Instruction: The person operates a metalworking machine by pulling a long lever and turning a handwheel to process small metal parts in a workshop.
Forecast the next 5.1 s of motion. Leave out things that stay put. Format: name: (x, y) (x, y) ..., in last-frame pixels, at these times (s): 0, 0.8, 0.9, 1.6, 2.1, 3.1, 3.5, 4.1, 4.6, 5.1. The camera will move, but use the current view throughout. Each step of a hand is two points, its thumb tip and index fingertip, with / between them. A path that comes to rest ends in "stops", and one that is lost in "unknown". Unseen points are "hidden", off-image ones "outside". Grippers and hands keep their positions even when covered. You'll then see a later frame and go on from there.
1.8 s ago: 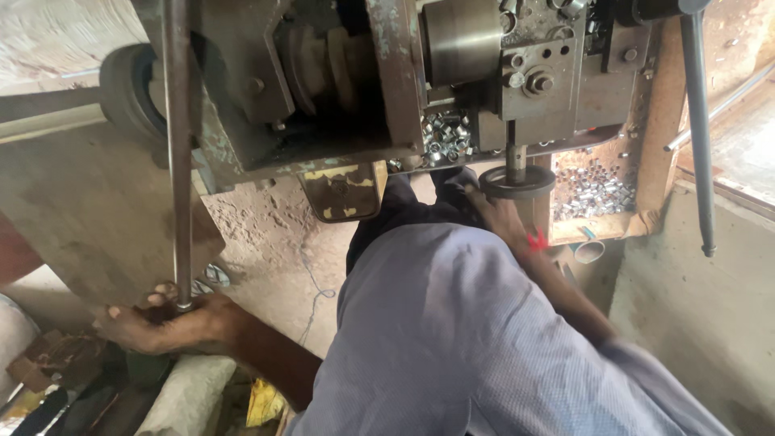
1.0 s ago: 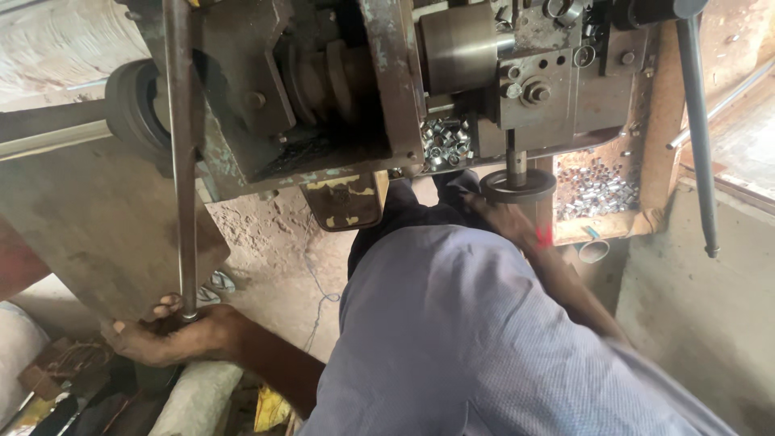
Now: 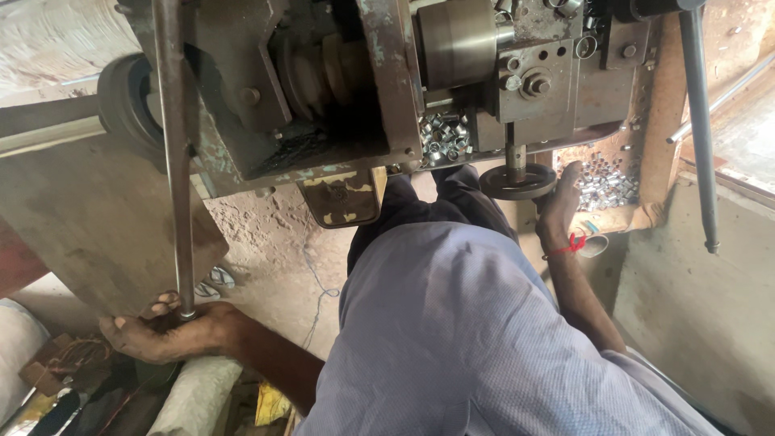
left hand: (119, 324)/(98, 310) (154, 299)/(123, 316) (154, 300)/(119, 314) (117, 323)/(95, 309) (122, 318)/(101, 307) (119, 318)/(103, 298) (168, 295)/(132, 319) (120, 323)/(98, 308) (118, 324)/(98, 310) (128, 326)/(100, 314)
right hand: (580, 167)/(536, 179) (540, 192)/(527, 198) (503, 203)/(496, 210) (526, 186)/(517, 179) (572, 169)/(535, 172) (528, 200)/(517, 201) (511, 186)/(508, 173) (497, 198)/(503, 181) (580, 170)/(533, 174) (501, 189)/(496, 189)

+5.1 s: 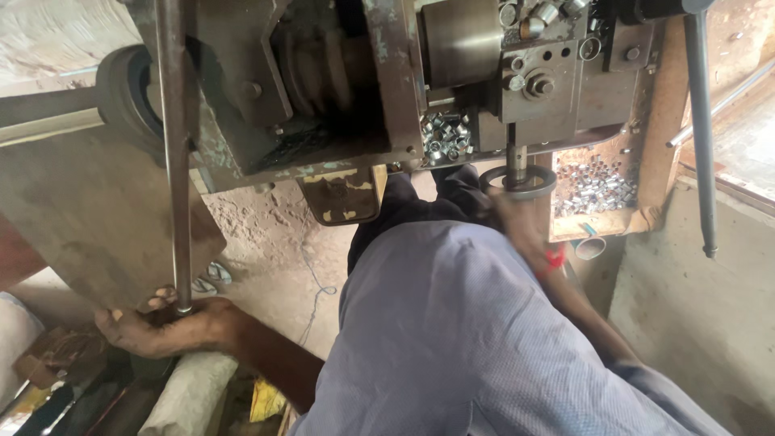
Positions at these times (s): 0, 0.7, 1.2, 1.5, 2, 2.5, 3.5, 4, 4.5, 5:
left hand: (123, 316)/(94, 303) (166, 295)/(133, 314) (117, 314)/(94, 299) (115, 315)/(90, 302) (118, 317)/(91, 305) (119, 310)/(92, 294) (120, 316)/(94, 298) (117, 316)/(95, 301) (123, 313)/(96, 301) (128, 314)/(102, 295)
right hand: (502, 186)/(497, 186) (512, 182)/(502, 173) (506, 183)/(506, 173) (558, 176)/(528, 181) (582, 164)/(539, 177) (512, 180)/(505, 178) (495, 187)/(497, 180) (582, 164)/(537, 167) (569, 169)/(534, 181) (531, 207)/(518, 214)

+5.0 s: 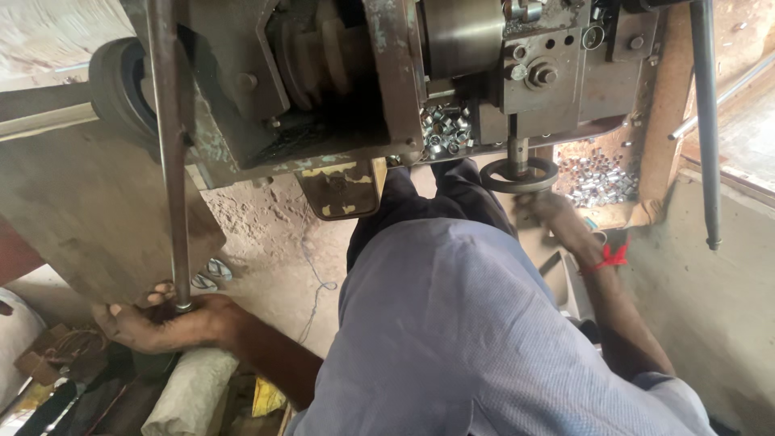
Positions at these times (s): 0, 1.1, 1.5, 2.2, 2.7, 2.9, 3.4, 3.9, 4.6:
left hand: (128, 314)/(103, 297) (121, 314)/(97, 298) (122, 316)/(98, 303) (148, 300)/(118, 312) (162, 300)/(130, 315) (165, 269)/(117, 319) (149, 299)/(118, 311) (123, 319)/(102, 304) (147, 298)/(116, 308)
right hand: (531, 203)/(518, 210) (563, 169)/(532, 167) (587, 163)/(543, 170) (526, 176)/(523, 173) (517, 179)/(517, 169) (483, 201)/(487, 189) (538, 180)/(514, 192) (586, 162)/(539, 178) (515, 175)/(511, 171)

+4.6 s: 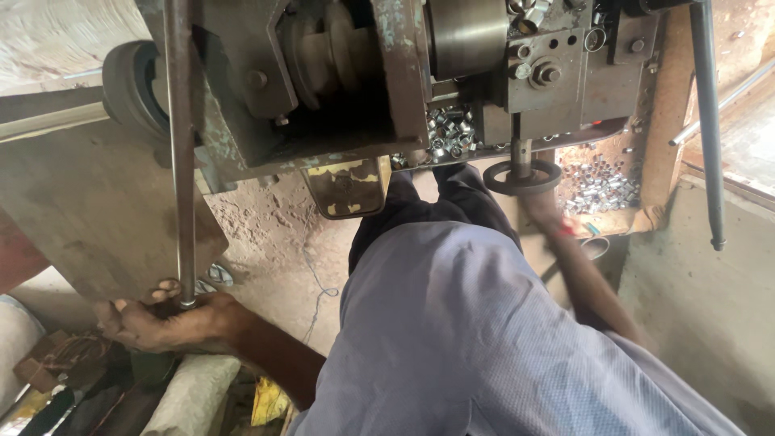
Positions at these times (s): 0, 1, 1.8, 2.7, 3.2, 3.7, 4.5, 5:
left hand: (153, 291)/(122, 301) (127, 309)/(107, 290) (150, 301)/(116, 301) (166, 276)/(124, 312) (165, 277)/(125, 305) (126, 314)/(98, 296) (128, 312)/(104, 293) (131, 314)/(112, 294)
right hand: (516, 175)/(512, 172) (508, 178)/(507, 170) (585, 162)/(540, 178) (491, 203)/(494, 202) (510, 204)/(511, 197) (562, 170)/(532, 172) (494, 184)/(505, 176) (486, 195)/(483, 191)

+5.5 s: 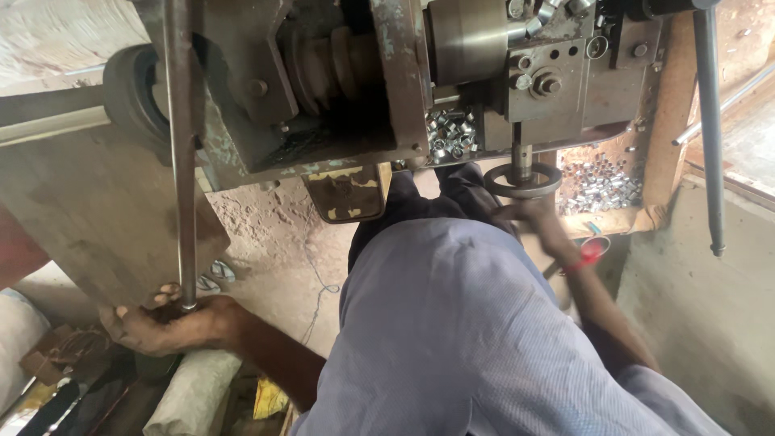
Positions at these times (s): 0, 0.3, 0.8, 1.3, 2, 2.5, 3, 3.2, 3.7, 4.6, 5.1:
left hand: (129, 315)/(110, 299) (121, 315)/(99, 301) (121, 318)/(101, 309) (130, 321)/(106, 304) (133, 326)/(118, 305) (121, 320)/(97, 303) (127, 318)/(109, 301) (126, 314)/(107, 302) (172, 292)/(133, 306) (181, 282)/(130, 310) (128, 312)/(107, 299)
right hand: (514, 200)/(508, 206) (496, 198)/(490, 193) (585, 166)/(538, 170) (577, 176)/(537, 194) (497, 186)/(498, 179) (530, 199)/(520, 197) (579, 173)/(539, 173) (585, 167)/(540, 170) (554, 175)/(531, 180) (502, 187)/(499, 180) (495, 198)/(491, 194)

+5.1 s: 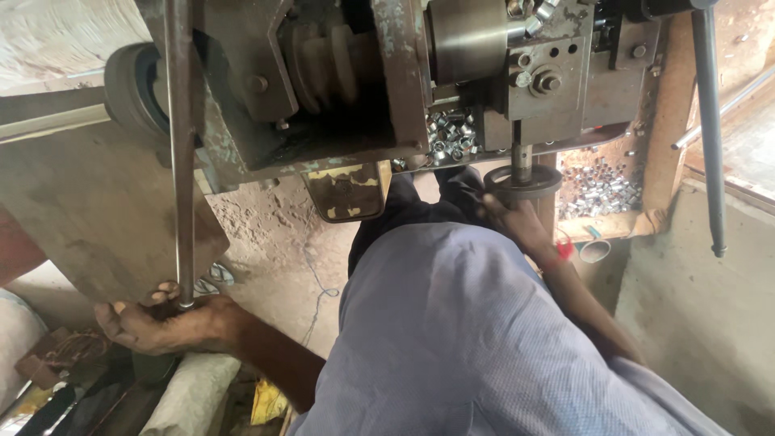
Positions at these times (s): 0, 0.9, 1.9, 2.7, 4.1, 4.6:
left hand: (127, 310)/(105, 297) (128, 318)/(100, 303) (161, 280)/(119, 310) (122, 318)/(100, 302) (173, 293)/(141, 310) (124, 316)/(104, 299)
right hand: (495, 196)/(491, 193) (587, 168)/(551, 193) (504, 183)/(499, 175) (582, 170)/(536, 174) (518, 190)/(508, 184) (510, 186)/(511, 176)

